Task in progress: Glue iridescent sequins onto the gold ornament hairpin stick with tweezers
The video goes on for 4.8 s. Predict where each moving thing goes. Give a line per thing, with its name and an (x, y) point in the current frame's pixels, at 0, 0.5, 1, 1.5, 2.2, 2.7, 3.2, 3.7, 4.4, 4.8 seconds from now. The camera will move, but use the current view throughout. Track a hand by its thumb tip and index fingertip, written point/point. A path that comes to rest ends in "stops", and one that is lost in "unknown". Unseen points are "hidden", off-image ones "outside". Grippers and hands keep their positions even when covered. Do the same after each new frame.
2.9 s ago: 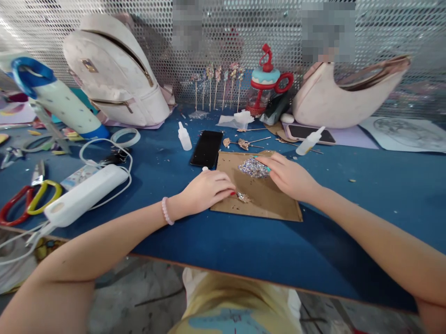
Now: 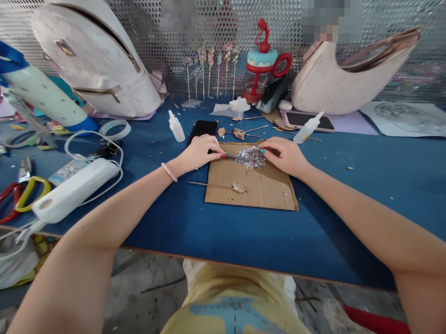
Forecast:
metal tweezers: (231, 156) (231, 155) (232, 157) (234, 158) (232, 154) (235, 152) (247, 152) (248, 155) (257, 146) (255, 148)
left hand: (224, 155)/(224, 155) (225, 155)/(225, 155) (227, 157)/(227, 157) (228, 158)/(228, 158) (227, 152)/(227, 152) (228, 152)/(229, 151) (233, 152)/(232, 156) (242, 155)/(237, 166) (238, 159)/(241, 161) (237, 159)/(236, 162)
right hand: (264, 150)/(257, 150) (264, 151)/(257, 151) (264, 151)/(257, 152) (264, 151)/(257, 152) (260, 157)/(250, 158) (255, 158)/(250, 158) (264, 149)/(257, 150) (255, 152)/(257, 153) (264, 142)/(267, 145) (263, 145)/(265, 147)

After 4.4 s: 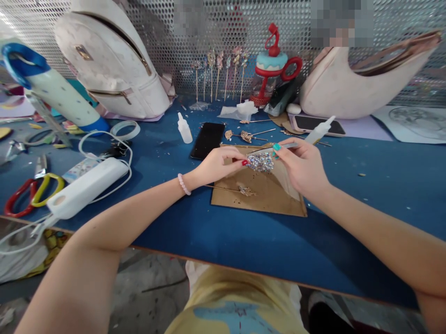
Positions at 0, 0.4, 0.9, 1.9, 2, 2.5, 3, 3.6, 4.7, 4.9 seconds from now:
metal tweezers: (266, 149) (264, 151) (271, 166) (273, 151) (272, 151) (272, 151) (271, 152) (382, 100) (341, 113) (343, 112)
left hand: (246, 162)/(249, 164) (245, 162)/(243, 166) (247, 163)/(245, 170) (244, 169)/(242, 175) stops
right hand: (274, 146)/(276, 149) (272, 149)/(274, 151) (263, 169)/(258, 165) (266, 156)/(263, 155) (265, 157)/(263, 155) (264, 157)/(262, 156) (264, 157)/(261, 156) (363, 104)/(362, 97) (331, 121)/(328, 120) (334, 119)/(331, 117)

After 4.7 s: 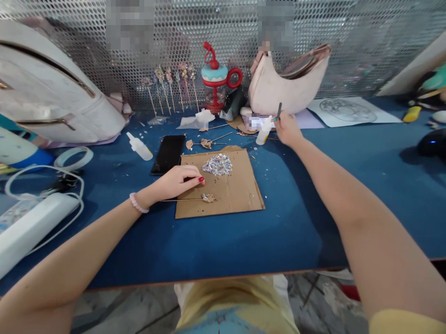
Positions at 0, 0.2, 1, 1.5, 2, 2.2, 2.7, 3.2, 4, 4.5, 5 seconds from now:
metal tweezers: (279, 112) (280, 111) (222, 145) (221, 154) (221, 155) (221, 155) (214, 170) (214, 174) (212, 181) stops
left hand: (203, 180)/(203, 186) (203, 180)/(202, 187) (187, 189)/(191, 186) (186, 190)/(190, 187) (186, 190)/(190, 186) (186, 190)/(190, 186) (189, 201)/(193, 189) (189, 201)/(189, 196) (189, 198)/(191, 197) (188, 194)/(202, 189) (188, 195)/(201, 190)
right hand: (274, 119)/(272, 119) (275, 118)/(274, 116) (213, 152)/(215, 153) (213, 161)/(214, 162) (213, 161)/(215, 163) (214, 161)/(214, 162) (209, 175)/(207, 178) (208, 181)/(208, 183) (207, 185)/(207, 188) stops

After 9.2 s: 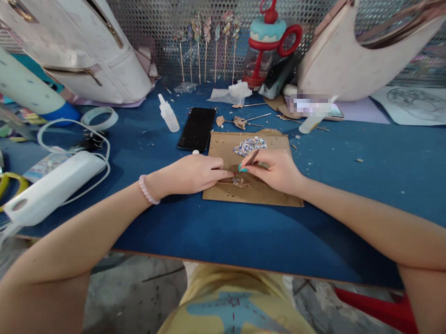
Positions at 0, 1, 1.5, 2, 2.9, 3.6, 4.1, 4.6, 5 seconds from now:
metal tweezers: (252, 159) (251, 160) (257, 157) (262, 166) (263, 165) (260, 159) (257, 168) (256, 167) (256, 164)
gold ornament hairpin stick: (230, 182) (229, 182) (228, 183) (229, 182) (228, 181) (220, 168) stops
left hand: (219, 179)/(233, 174) (204, 186)/(190, 185) (203, 185)/(190, 186) (203, 185)/(190, 185) (202, 183)/(192, 185) (197, 163)/(200, 166) (194, 156)/(201, 159) stops
right hand: (242, 166)/(241, 169) (242, 167)/(241, 170) (247, 164)/(245, 167) (250, 172)/(247, 175) (251, 170)/(247, 174) (251, 164)/(249, 166) (249, 174)/(247, 177) stops

